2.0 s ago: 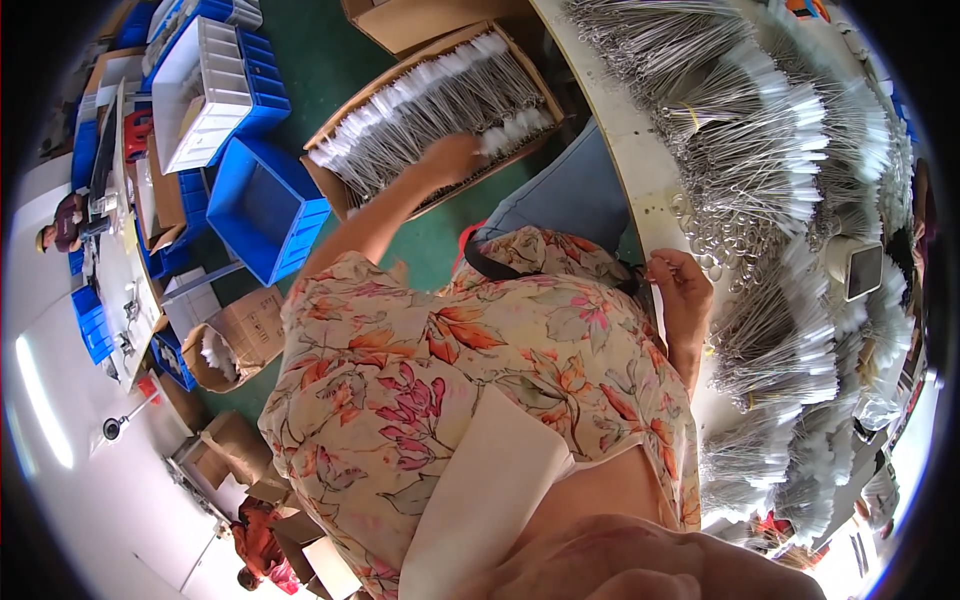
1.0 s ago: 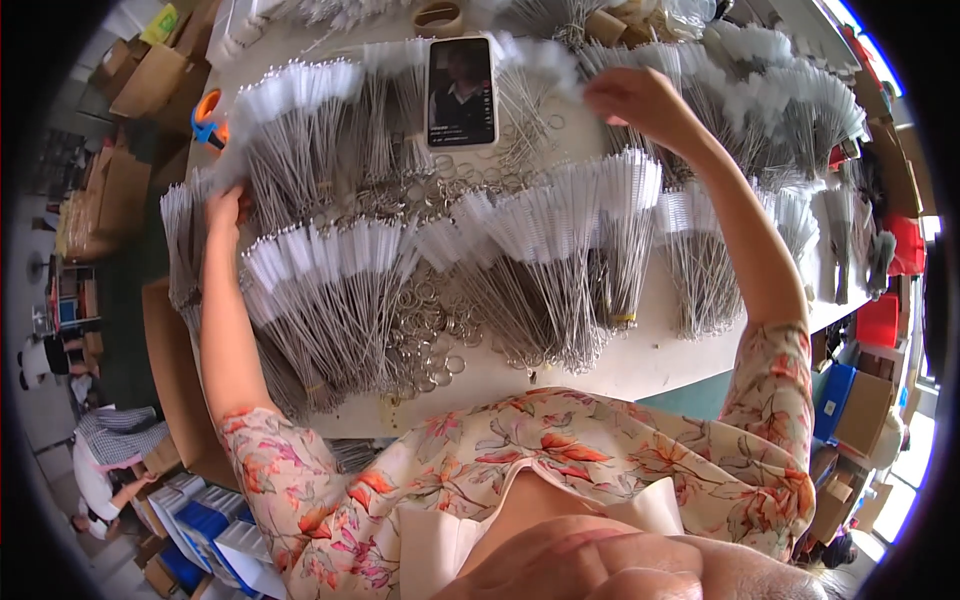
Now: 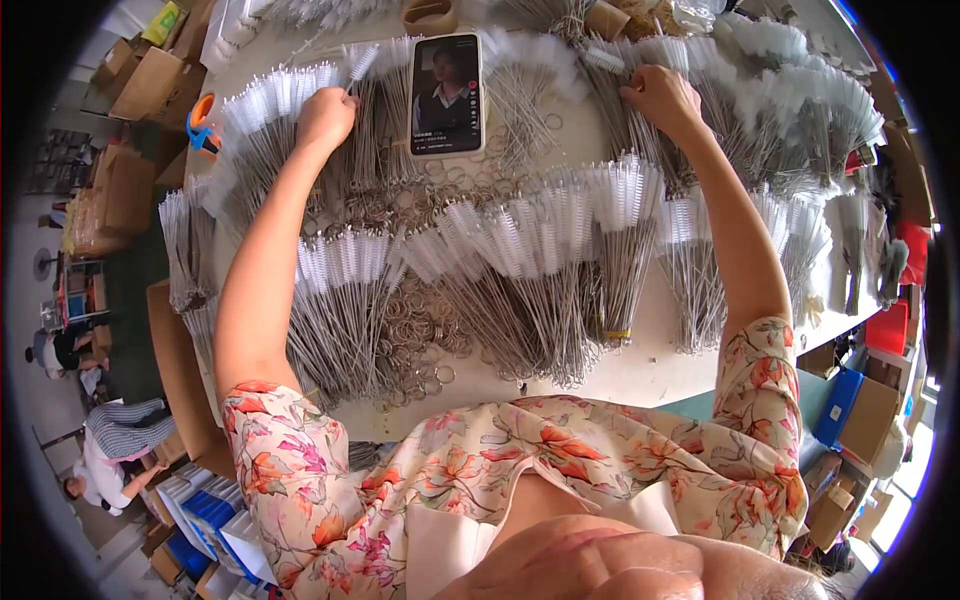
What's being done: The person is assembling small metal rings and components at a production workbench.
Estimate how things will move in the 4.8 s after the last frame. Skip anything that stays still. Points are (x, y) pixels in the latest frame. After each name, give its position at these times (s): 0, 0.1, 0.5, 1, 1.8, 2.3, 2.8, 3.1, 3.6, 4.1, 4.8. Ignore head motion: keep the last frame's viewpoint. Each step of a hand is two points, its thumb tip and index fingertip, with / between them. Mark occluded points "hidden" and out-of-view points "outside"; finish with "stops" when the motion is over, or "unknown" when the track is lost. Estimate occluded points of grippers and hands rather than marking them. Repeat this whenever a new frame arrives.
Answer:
bunch of white wire brushes: (357, 75) (357, 71) (321, 113) (251, 228) (388, 297) (471, 408) (474, 409) (566, 413) (585, 386) (533, 407) (549, 387)
metal split ring: hidden hidden hidden hidden hidden hidden hidden hidden hidden (426, 394) (407, 436)
left hand: (358, 99)/(345, 106) (349, 100)/(345, 109) (286, 68)/(286, 67) (248, 257)/(272, 243) (432, 330)/(434, 296) (467, 367)/(459, 369) (465, 453)/(450, 401) (482, 418)/(477, 410) (419, 295)/(411, 290) (408, 370)/(416, 357) (400, 420)/(412, 403)
right hand: (626, 87)/(639, 87) (626, 84)/(640, 82) (680, 59)/(683, 56) (715, 76)/(723, 75) (593, 263)/(534, 271) (467, 287)/(441, 302) (458, 415)/(454, 410) (526, 413)/(527, 408) (521, 380)/(519, 375) (443, 416)/(436, 408) (444, 426)/(429, 427)

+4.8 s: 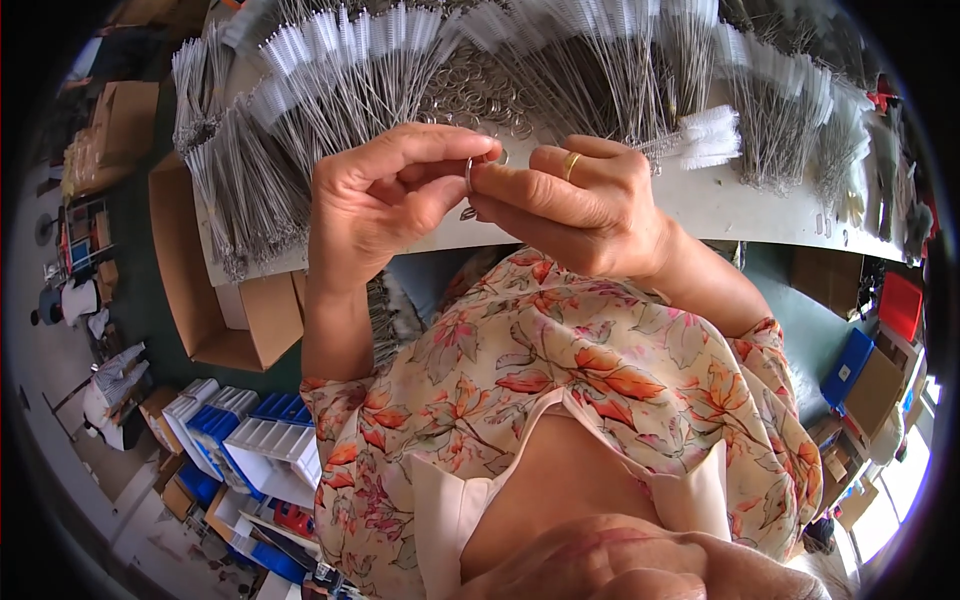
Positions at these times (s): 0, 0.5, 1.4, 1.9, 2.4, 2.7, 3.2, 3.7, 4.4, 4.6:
bunch of white wire brushes: (653, 151) (477, 163) (577, 187) (585, 198) stops
metal split ring: (470, 180) (451, 148) (462, 202) (465, 204) (465, 204) (465, 204) (465, 204) hidden hidden hidden
bunch of white wire brushes: hidden hidden hidden hidden (763, 29) (763, 80) (844, 113) hidden (616, 192) (690, 138)
left hand: (451, 184)/(477, 146) (448, 159)/(441, 113) (365, 77)/(347, 84) (271, 72)/(271, 72) (232, 202)/(230, 204) (228, 203)/(229, 204) (190, 203)/(192, 194) (261, 103)/(289, 95) (634, 108)/(655, 90) (635, 145)/(659, 93)
right hand: (509, 207)/(495, 193) (493, 147)/(479, 146) (489, 199)/(476, 191) (529, 40)/(539, 35) (767, 59)/(768, 58) (784, 105)/(788, 110) (873, 130)/(866, 125) (894, 130)/(893, 128) (663, 45)/(624, 45) (729, 44)/(700, 43)

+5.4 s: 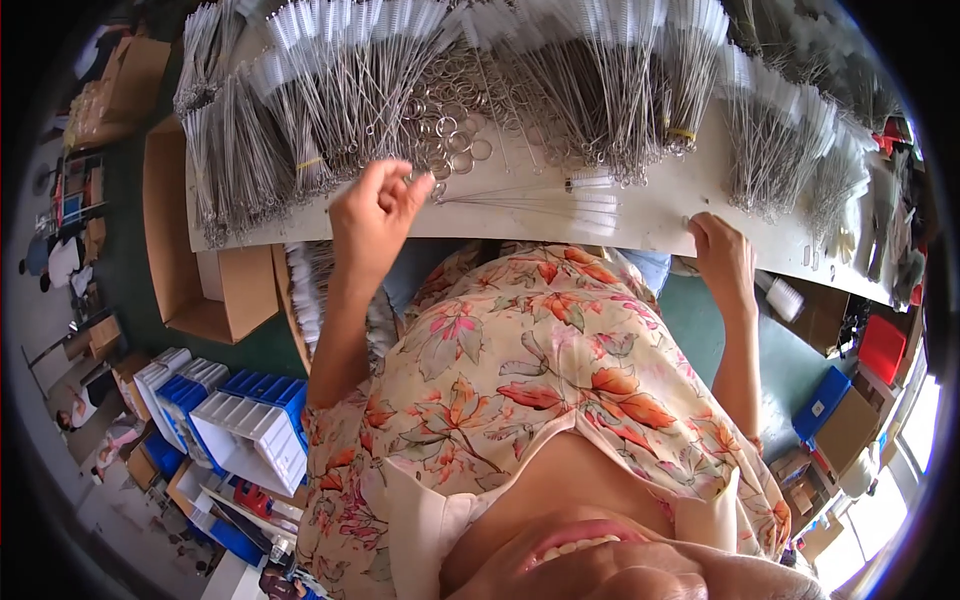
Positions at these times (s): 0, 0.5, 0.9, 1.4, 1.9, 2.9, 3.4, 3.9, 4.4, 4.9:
bunch of white wire brushes: (540, 202) (574, 210) (501, 190) (490, 183) (465, 173) (270, 321) (364, 274) hidden hidden hidden
metal split ring: (437, 192) (435, 200) (463, 172) (457, 141) (432, 119) (206, 366) hidden hidden hidden hidden
bunch of white wire brushes: (750, 274) (507, 217) (514, 192) (491, 176) (478, 171) (255, 349) (361, 278) hidden hidden hidden
left hand: (422, 176)/(413, 171) (423, 190)/(433, 181) (442, 180)/(462, 138) (429, 141)/(444, 80) (414, 103)/(436, 100) (204, 315)/(228, 297) (369, 312)/(371, 312) (341, 301)/(345, 284) (240, 7)/(237, 22) (224, 37)/(229, 38)
right hand: (695, 232)/(697, 231) (479, 219)/(473, 212) (524, 179)/(506, 187) (495, 157)/(492, 147) (502, 147)/(491, 129) (352, 242)/(337, 223) (452, 235)/(449, 229) (466, 227)/(455, 218) (771, 60)/(760, 50) outside

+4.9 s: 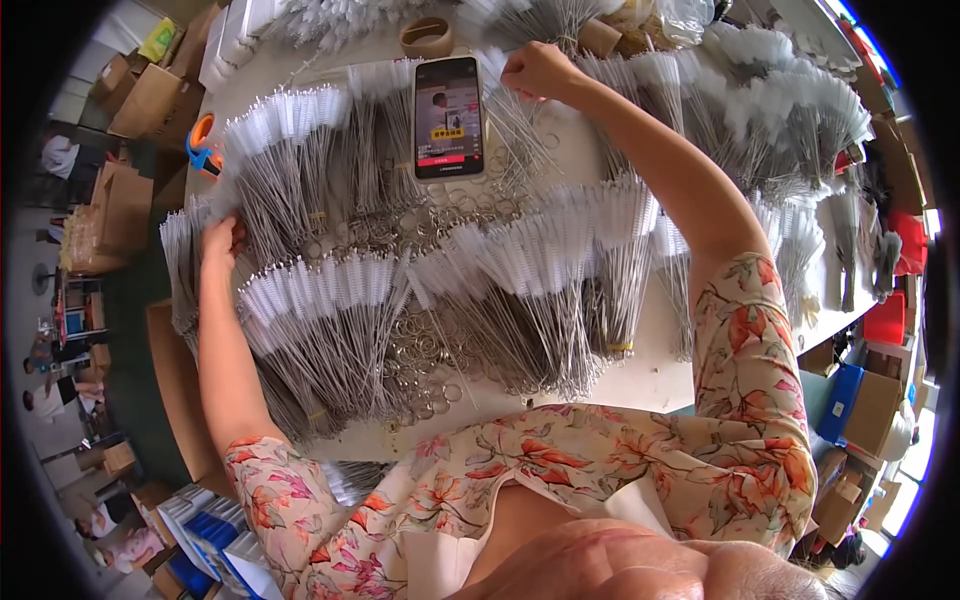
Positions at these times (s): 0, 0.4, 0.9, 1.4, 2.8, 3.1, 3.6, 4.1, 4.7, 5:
bunch of white wire brushes: hidden (538, 67) (590, 96) (701, 58) (650, 361) (684, 380) (697, 375) (541, 413) (585, 436) (578, 429)
metal split ring: hidden hidden hidden hidden hidden hidden hidden (408, 337) (451, 436) (441, 440)
left hand: (233, 214)/(238, 213) (200, 107)/(209, 105) (352, 131)/(347, 142) (277, 176)/(285, 171) (551, 435)/(561, 430) (538, 445)/(536, 427) (444, 378)/(440, 369) (413, 364)/(404, 367) (438, 477)/(443, 462) (429, 484)/(437, 469)
right hand: (507, 85)/(510, 85) (518, 26)/(519, 40) (612, 111)/(614, 109) (711, 73)/(710, 68) (636, 410)/(632, 414) (599, 412)/(601, 408) (603, 401)/(606, 394) (507, 436)/(501, 431) (473, 488)/(463, 489) (463, 483)/(453, 486)

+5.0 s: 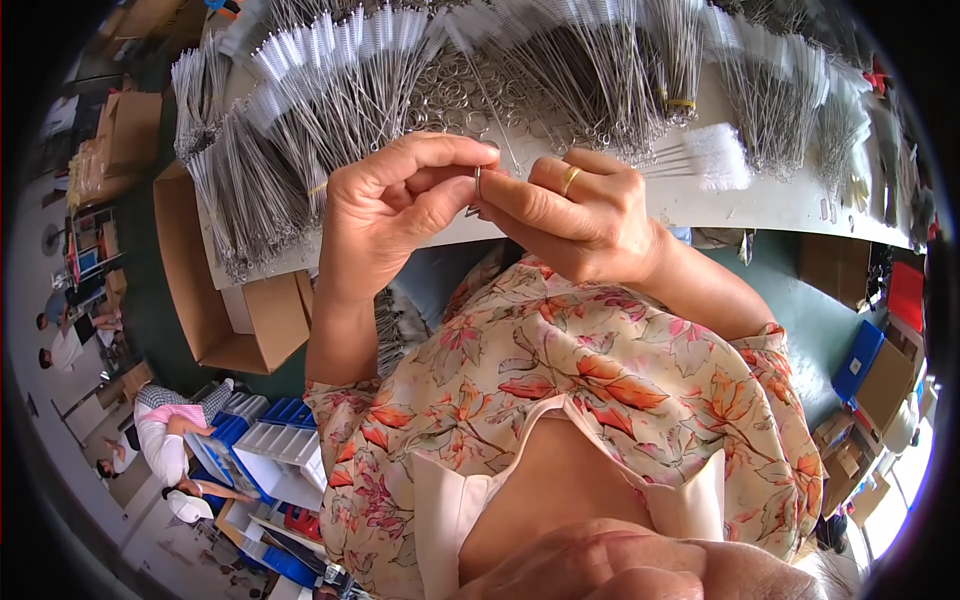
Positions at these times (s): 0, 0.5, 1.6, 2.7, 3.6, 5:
bunch of white wire brushes: (653, 165) (487, 174) (580, 199) stops
metal split ring: (477, 183) (468, 159) (472, 222) stops
bunch of white wire brushes: hidden hidden hidden (532, 108) (767, 67) hidden
left hand: (464, 186)/(479, 154) (459, 166)/(458, 122) (419, 71)/(405, 76) (218, 145)/(224, 146) (222, 210)/(223, 211) (398, 82)/(434, 90)
right hand: (508, 207)/(498, 191) (486, 163)/(490, 176) (479, 14)/(477, 17) (506, 71)/(514, 75) (780, 87)/(783, 89) unknown

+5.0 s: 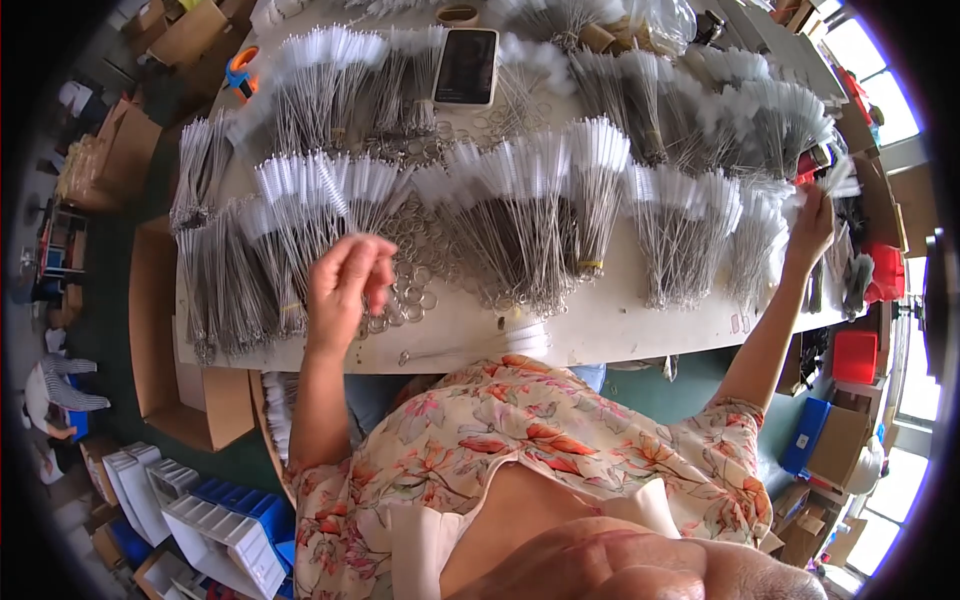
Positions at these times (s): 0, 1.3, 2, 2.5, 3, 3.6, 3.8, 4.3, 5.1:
bunch of white wire brushes: (487, 343) (487, 343) (487, 343) (479, 337) (455, 327) (471, 320) (461, 310) (450, 330) (451, 328)
metal split ring: (403, 358) (403, 358) (403, 358) (416, 349) (429, 319) (428, 317) (424, 311) (411, 305) (388, 317)
bunch of white wire brushes: (825, 192) (494, 288) (566, 375) (555, 352) (486, 356) (493, 314) (446, 302) (438, 323) (446, 339)
left hand: (368, 245)/(392, 252) (502, 322)/(454, 163) (516, 370)/(510, 347) (413, 340)/(407, 346) (411, 325)/(426, 318) (428, 320)/(427, 289) (418, 304)/(411, 273) (396, 296)/(414, 267) (370, 294)/(386, 293)
right hand: (811, 190)/(801, 183) (492, 282)/(479, 282) (546, 362)/(542, 372) (497, 354)/(489, 348) (462, 339)/(456, 340) (488, 297)/(474, 309) (445, 296)/(431, 292) (432, 309)/(427, 301) (428, 316)/(421, 307)

